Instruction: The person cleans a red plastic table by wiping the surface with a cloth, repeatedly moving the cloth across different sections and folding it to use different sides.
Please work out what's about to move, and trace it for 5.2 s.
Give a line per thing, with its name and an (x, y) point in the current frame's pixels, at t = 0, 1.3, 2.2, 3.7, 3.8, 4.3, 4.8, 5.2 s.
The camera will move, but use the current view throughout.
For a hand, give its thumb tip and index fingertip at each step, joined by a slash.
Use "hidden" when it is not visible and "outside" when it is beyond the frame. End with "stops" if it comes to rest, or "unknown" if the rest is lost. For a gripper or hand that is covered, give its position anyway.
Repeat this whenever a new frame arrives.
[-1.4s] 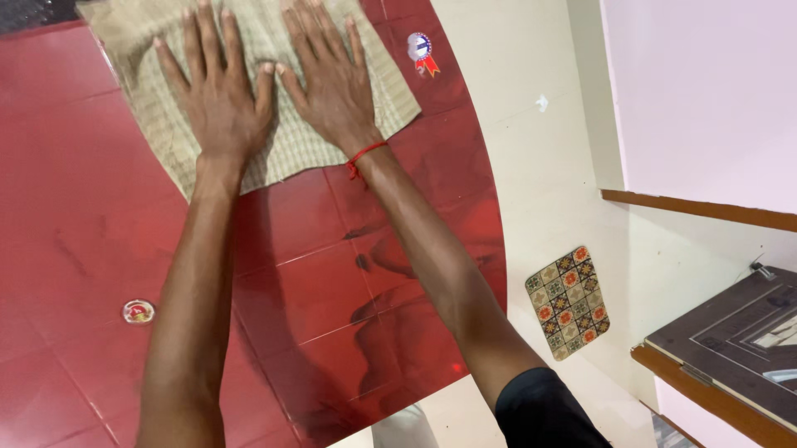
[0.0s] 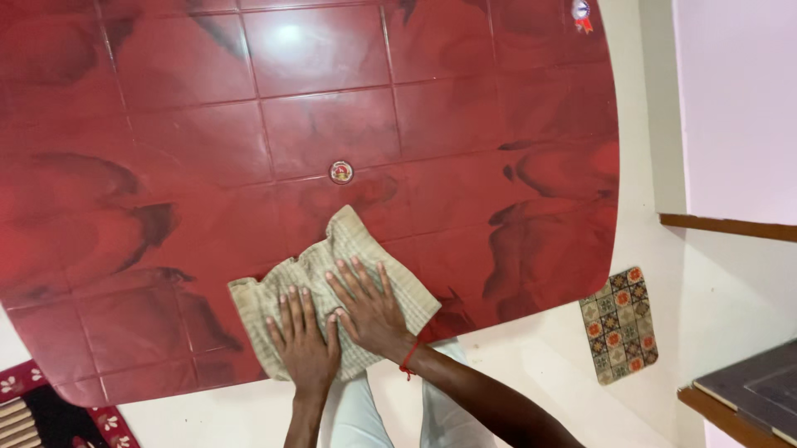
beige checked cloth: (334, 302) (509, 24) (12, 109) (324, 359) (323, 351) (126, 295) (163, 258) (180, 326)
left hand: (333, 311)/(305, 285) (519, 27)/outside outside (324, 367)/(295, 345) (325, 363)/(300, 338) (126, 286)/(83, 270) (166, 257)/(127, 226) (132, 336)/(108, 312)
right hand: (341, 304)/(337, 265) (526, 25)/outside outside (328, 363)/(329, 327) (332, 359)/(332, 323) (148, 291)/(123, 258) (180, 248)/(194, 207) (235, 300)/(237, 273)

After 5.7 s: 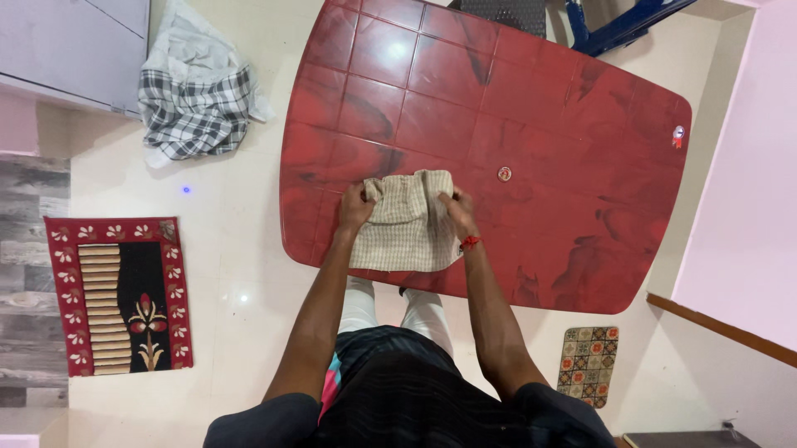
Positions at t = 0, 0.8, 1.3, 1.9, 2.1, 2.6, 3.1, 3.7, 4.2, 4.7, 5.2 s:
beige checked cloth: (405, 223) (410, 207) (405, 200) (351, 190) (356, 133) (383, 197) (345, 106) (451, 147) (385, 104) (528, 81) (499, 180)
left hand: (375, 195)/(369, 185) (347, 264)/(349, 248) (395, 188)/(389, 161) (333, 189)/(309, 172) (340, 124)/(315, 103) (369, 194)/(351, 174) (331, 102)/(308, 78) (444, 136)/(433, 109) (376, 91)/(356, 69) (528, 71)/(525, 42) (491, 170)/(480, 146)
right hand: (440, 193)/(439, 192) (476, 256)/(469, 247) (412, 197)/(425, 170) (344, 188)/(341, 160) (359, 129)/(363, 98) (382, 191)/(390, 165) (338, 100)/(334, 67) (457, 143)/(474, 121) (387, 102)/(386, 71) (537, 78)/(559, 56) (502, 172)/(513, 151)

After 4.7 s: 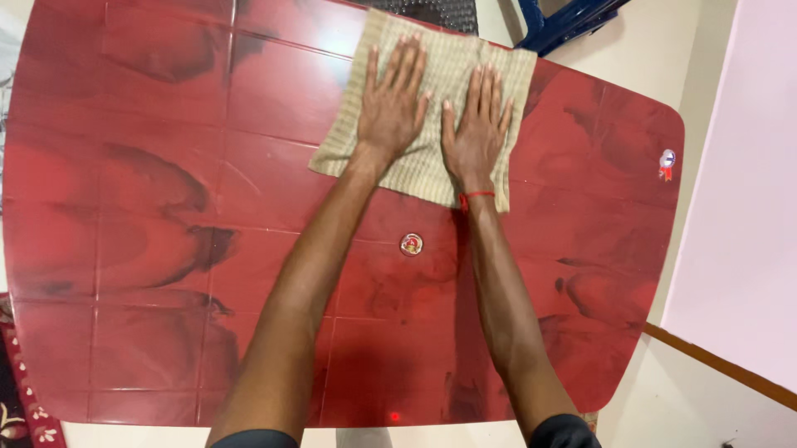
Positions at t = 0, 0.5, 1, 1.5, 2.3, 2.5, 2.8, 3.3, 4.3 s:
beige checked cloth: (431, 112) (391, 279) (523, 125) (516, 284) (528, 158) (612, 136) (658, 192) (615, 331) (329, 398)
left hand: (426, 97)/(416, 49) (377, 263)/(356, 226) (530, 107)/(541, 68) (514, 271)/(527, 237) (528, 145)/(526, 105) (620, 121)/(627, 82) (675, 181)/(693, 149) (637, 334)/(661, 311) (305, 410)/(292, 375)
right hand: (445, 106)/(476, 70) (397, 264)/(413, 228) (539, 117)/(563, 85) (521, 276)/(556, 260) (544, 152)/(564, 113) (626, 128)/(654, 96) (674, 190)/(705, 166) (639, 337)/(666, 328) (315, 411)/(322, 373)

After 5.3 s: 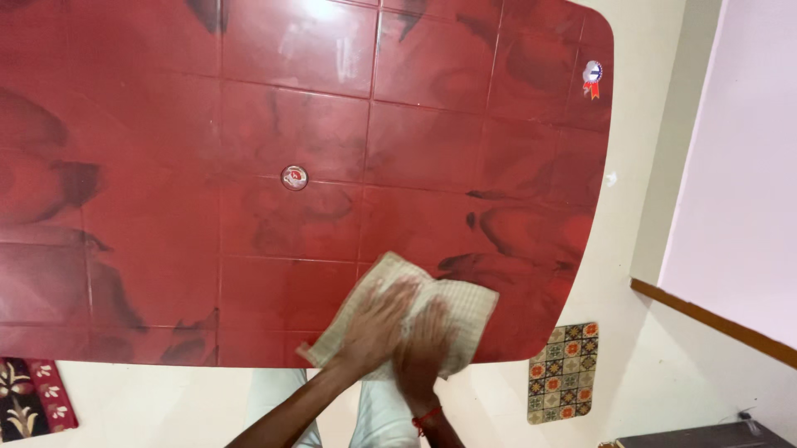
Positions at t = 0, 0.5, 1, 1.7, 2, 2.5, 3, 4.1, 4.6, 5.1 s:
beige checked cloth: (408, 320) (328, 142) (406, 263) outside (188, 48) (97, 251) (61, 62) (487, 280) (278, 302) (49, 333)
left hand: (400, 322)/(408, 284) (315, 118)/(288, 81) (409, 252)/(424, 213) outside (160, 28)/outside (86, 249)/(66, 210) (41, 35)/outside (491, 277)/(510, 244) (266, 295)/(268, 258) (31, 337)/(3, 304)
right hand: (405, 329)/(417, 305) (337, 136)/(340, 96) (411, 262)/(441, 243) outside (195, 35)/outside (102, 254)/(107, 214) (73, 46)/outside (500, 271)/(533, 259) (288, 288)/(313, 266) (37, 328)/(15, 293)

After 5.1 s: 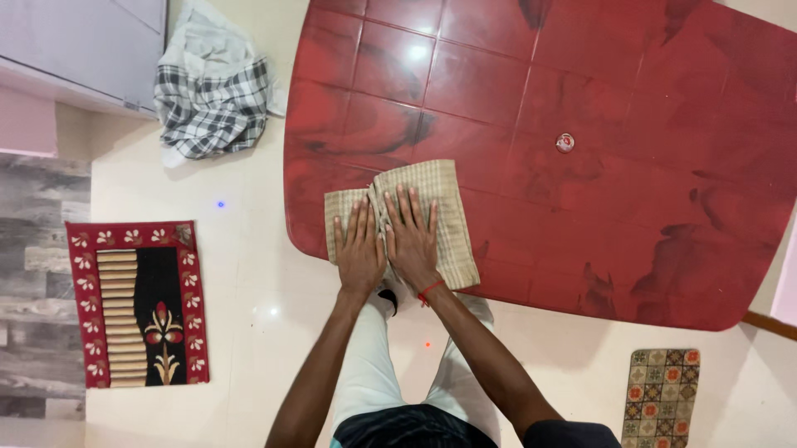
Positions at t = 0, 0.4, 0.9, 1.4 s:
beige checked cloth: (398, 229) (382, 198) (450, 215) (601, 115)
left hand: (379, 232)/(368, 202) (374, 203)/(351, 176) (441, 205)/(424, 176) (601, 107)/(597, 72)
right hand: (391, 224)/(392, 191) (381, 196)/(372, 162) (452, 204)/(446, 169) (620, 104)/(637, 74)

